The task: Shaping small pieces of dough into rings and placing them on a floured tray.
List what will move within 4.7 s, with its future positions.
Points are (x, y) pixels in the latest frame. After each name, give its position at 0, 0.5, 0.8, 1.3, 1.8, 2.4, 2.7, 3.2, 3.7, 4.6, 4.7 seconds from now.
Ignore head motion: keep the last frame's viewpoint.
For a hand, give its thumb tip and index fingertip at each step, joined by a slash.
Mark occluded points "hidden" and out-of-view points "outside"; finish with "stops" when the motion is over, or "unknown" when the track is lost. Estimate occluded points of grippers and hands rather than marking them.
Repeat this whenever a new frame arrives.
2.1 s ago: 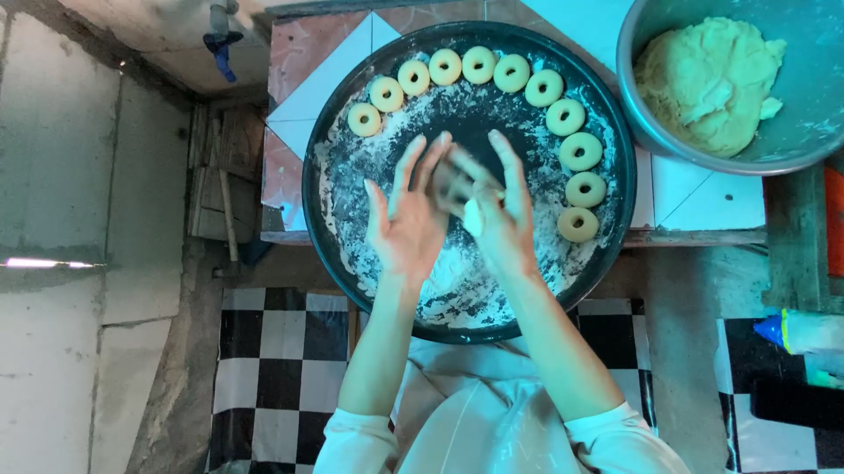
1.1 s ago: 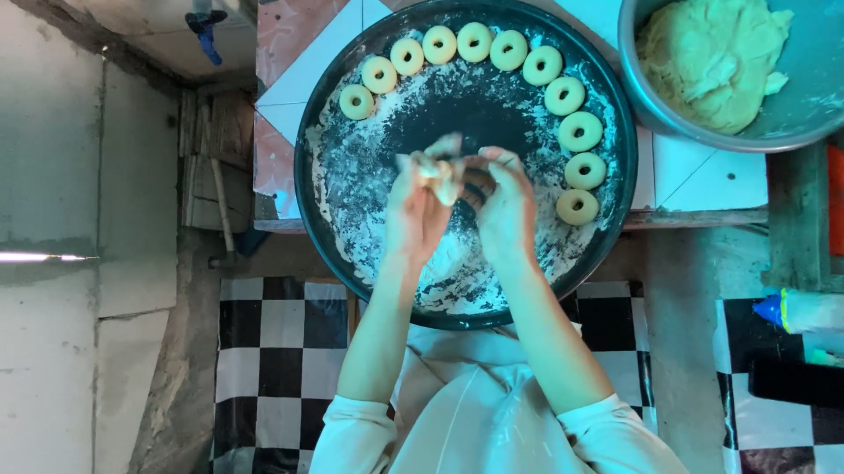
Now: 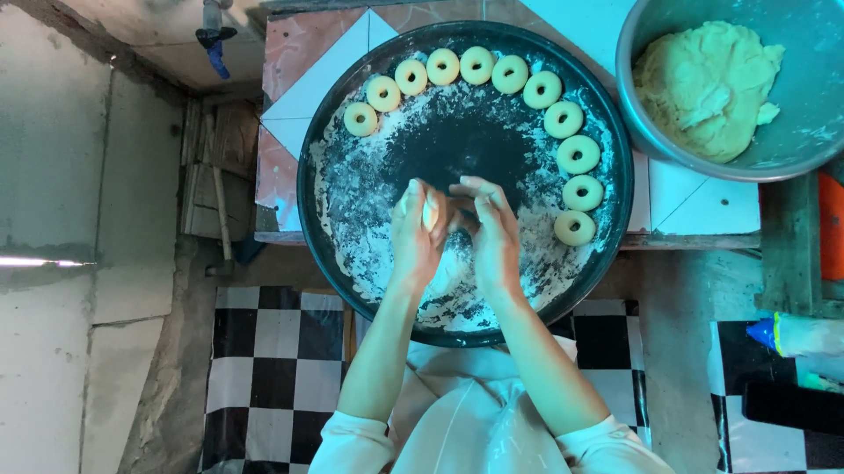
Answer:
small piece of dough: (431, 213) (503, 176) (484, 200) (477, 202) (499, 178) (472, 205) (460, 218) (440, 237) (455, 198) hidden hidden
left hand: (415, 181)/(435, 220) (365, 208)/(426, 167) (350, 203)/(411, 160) (347, 235)/(383, 166) (365, 232)/(423, 174) (453, 231)/(449, 151) (450, 245)/(436, 135) (438, 212)/(456, 221) (374, 216)/(438, 180) (412, 187)/(440, 146) (437, 210)/(450, 146)
right hand: (482, 198)/(462, 180) (514, 170)/(500, 156) (496, 181)/(473, 177) (470, 204)/(470, 183) (499, 184)/(500, 147) (464, 224)/(458, 162) (496, 214)/(479, 158) (507, 199)/(533, 170) (436, 212)/(461, 157) (436, 230)/(433, 175) (445, 249)/(448, 175)

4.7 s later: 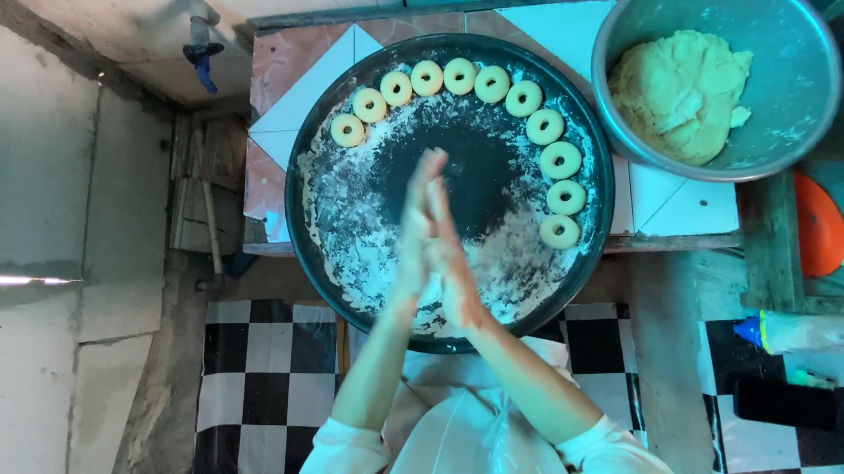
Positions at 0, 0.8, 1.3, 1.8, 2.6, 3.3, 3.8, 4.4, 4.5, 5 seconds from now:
small piece of dough: hidden hidden hidden hidden (461, 237) (434, 266) (449, 247) (464, 228) (447, 214) (435, 217)
left hand: (422, 216)/(434, 154) (444, 239)/(445, 158) (453, 227)/(428, 133) (435, 240)/(427, 122) (476, 257)/(434, 161) (428, 217)/(427, 128) (448, 242)/(458, 143) (470, 222)/(486, 239) (444, 198)/(471, 208) (440, 195)/(450, 236)
right hand: (430, 254)/(432, 182) (400, 238)/(433, 161) (428, 236)/(432, 158) (416, 237)/(418, 170) (514, 179)/(503, 129) (417, 330)/(467, 225) (457, 264)/(482, 214) (540, 187)/(548, 145) (503, 197)/(526, 152) (456, 225)/(435, 213)

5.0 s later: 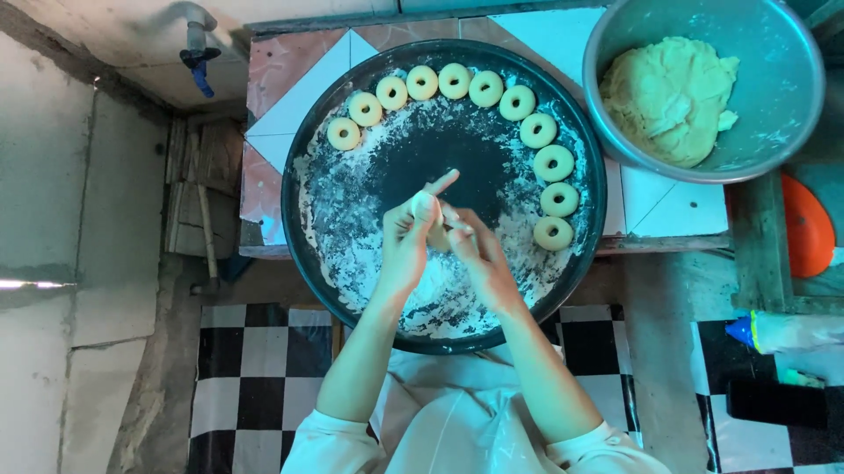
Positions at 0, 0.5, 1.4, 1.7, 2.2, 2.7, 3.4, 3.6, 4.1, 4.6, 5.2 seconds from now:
small piece of dough: (430, 216) (438, 213) (418, 205) (406, 210) (413, 221) (406, 215) (447, 221) (432, 221) (422, 221) (416, 233) (408, 223)
left hand: (435, 193)/(444, 235) (452, 216)/(461, 190) (443, 215)/(402, 153) (403, 185)/(391, 157) (338, 191)/(418, 173) (399, 204)/(426, 215) (424, 232)/(440, 187) (430, 214)/(453, 222) (422, 212)/(429, 183) (401, 206)/(422, 184) (377, 200)/(420, 219)
right hand: (450, 223)/(430, 212) (441, 226)/(427, 251) (442, 244)/(456, 202) (435, 242)/(467, 192) (435, 270)/(424, 261) (433, 221)/(437, 186) (447, 227)/(436, 239) (441, 230)/(425, 235) (434, 242)/(451, 194) (434, 276)/(426, 244) (455, 246)/(446, 238)

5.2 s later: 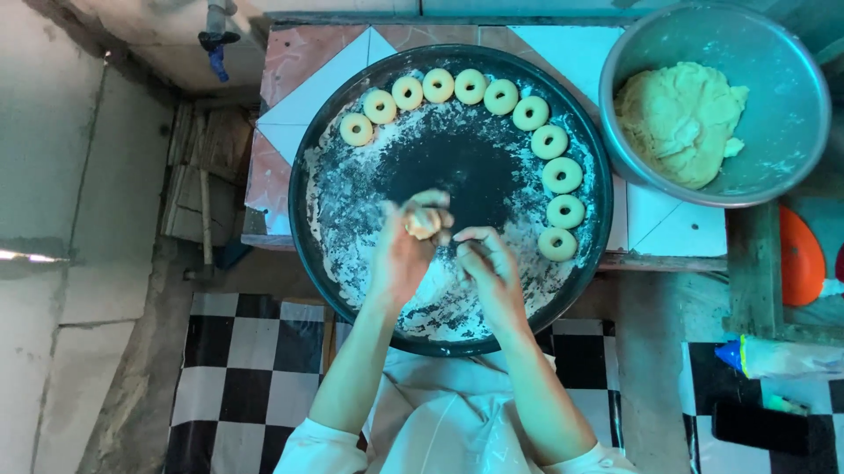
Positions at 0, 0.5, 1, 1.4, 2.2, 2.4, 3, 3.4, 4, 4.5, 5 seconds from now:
small piece of dough: (422, 222) (430, 245) hidden hidden hidden (469, 255) (458, 259) (452, 262) (477, 254) (470, 267) (476, 249)
left hand: (393, 197)/(434, 219) (392, 200)/(415, 248) (423, 233)/(448, 154) (426, 253)/(437, 148) (457, 226)/(455, 145) (488, 303)/(465, 177) (436, 236)/(464, 135) (445, 232)/(456, 137) (483, 251)/(492, 260) (452, 251)/(474, 290) (487, 247)/(495, 238)
right hand: (464, 249)/(456, 240) (466, 248)/(456, 237) (475, 225)/(485, 151) (425, 359)/(417, 248) (494, 254)/(472, 182) (519, 221)/(497, 150) (450, 336)/(451, 233) (608, 140)/(583, 90) (512, 231)/(490, 207) (467, 267)/(457, 277) (479, 253)/(468, 268)

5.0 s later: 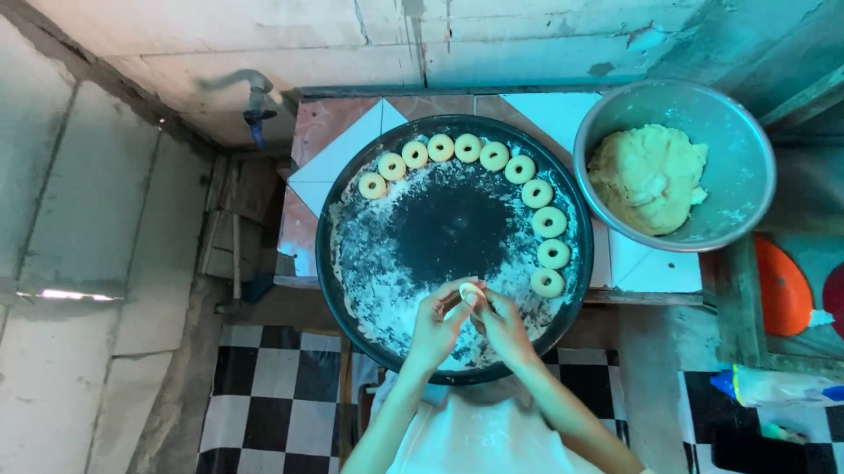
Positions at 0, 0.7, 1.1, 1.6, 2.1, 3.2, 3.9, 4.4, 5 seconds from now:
small piece of dough: (470, 294) (451, 293) (443, 279) (441, 216) (442, 200) (438, 220) (453, 255) hidden hidden
left hand: (476, 295)/(483, 286) (459, 293)/(458, 275) (451, 281)/(448, 260) (449, 220)/(431, 186) (445, 193)/(431, 170) (436, 202)/(429, 185) (447, 245)/(469, 233) (400, 228)/(416, 260) (417, 219)/(435, 196)
right hand: (474, 296)/(465, 309) (450, 317)/(447, 275) (456, 303)/(448, 260) (454, 231)/(452, 191) (457, 213)/(463, 180) (455, 257)/(446, 240) (480, 253)/(475, 228) (472, 241)/(462, 230) (490, 210)/(473, 229)

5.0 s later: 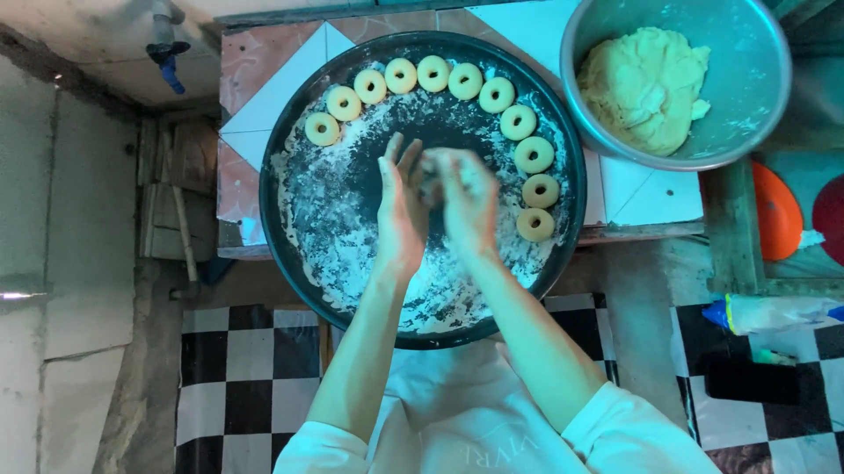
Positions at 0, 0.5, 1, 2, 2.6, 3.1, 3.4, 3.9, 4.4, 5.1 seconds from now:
small piece of dough: hidden hidden hidden hidden hidden (429, 177) (466, 152) (439, 173) (407, 180) (443, 163)
left hand: (377, 158)/(399, 131) (406, 150)/(422, 124) (419, 177)/(424, 129) (458, 147)/(455, 78) (458, 181)/(463, 162) (385, 163)/(432, 164) (408, 158)/(419, 137) (417, 150)/(438, 133) (405, 159)/(420, 150) (408, 178)/(402, 119)
right hand: (470, 138)/(450, 165) (454, 154)/(447, 133) (460, 184)/(467, 130) (476, 211)/(453, 173) (478, 149)/(474, 116) (425, 181)/(425, 143) (467, 151)/(457, 137) (445, 157)/(421, 143) (473, 186)/(473, 117) (433, 166)/(430, 137)

